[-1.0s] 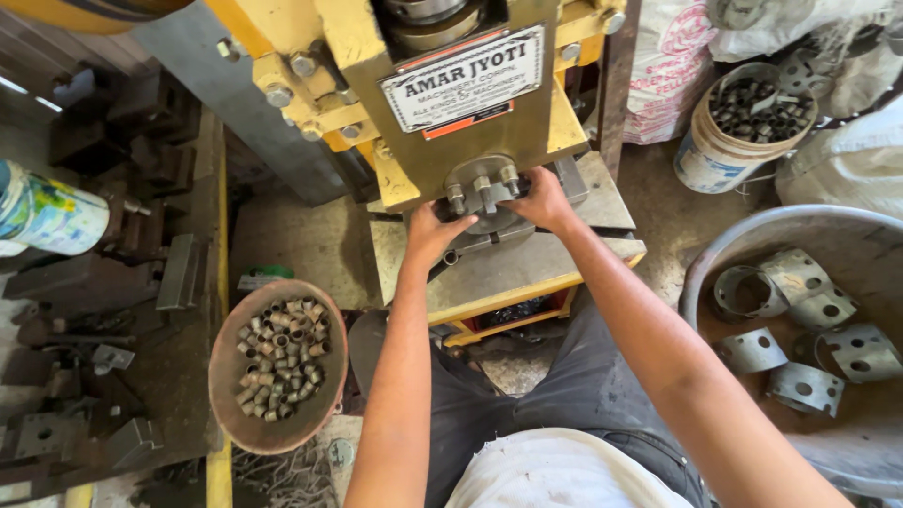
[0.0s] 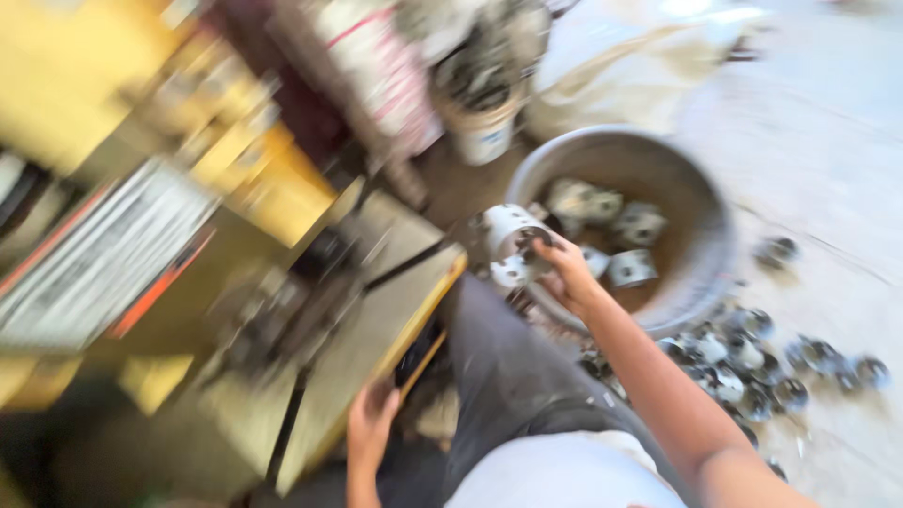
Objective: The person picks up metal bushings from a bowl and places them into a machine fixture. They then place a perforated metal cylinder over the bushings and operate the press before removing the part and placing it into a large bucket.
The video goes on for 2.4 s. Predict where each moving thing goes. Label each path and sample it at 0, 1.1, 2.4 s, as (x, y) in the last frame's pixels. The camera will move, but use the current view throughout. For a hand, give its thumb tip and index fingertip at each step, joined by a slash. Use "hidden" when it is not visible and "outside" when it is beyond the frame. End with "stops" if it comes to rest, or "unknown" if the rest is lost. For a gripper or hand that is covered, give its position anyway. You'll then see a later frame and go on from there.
perforated metal cylinder: (514, 244) (776, 389) hidden
small dark metal bushing: (378, 395) (400, 417) (391, 430)
left hand: (394, 395)/(385, 381) (417, 410)/(413, 399) (401, 426)/(390, 416)
right hand: (538, 241)/(527, 235) (777, 387)/(733, 380) (546, 240)/(571, 231)

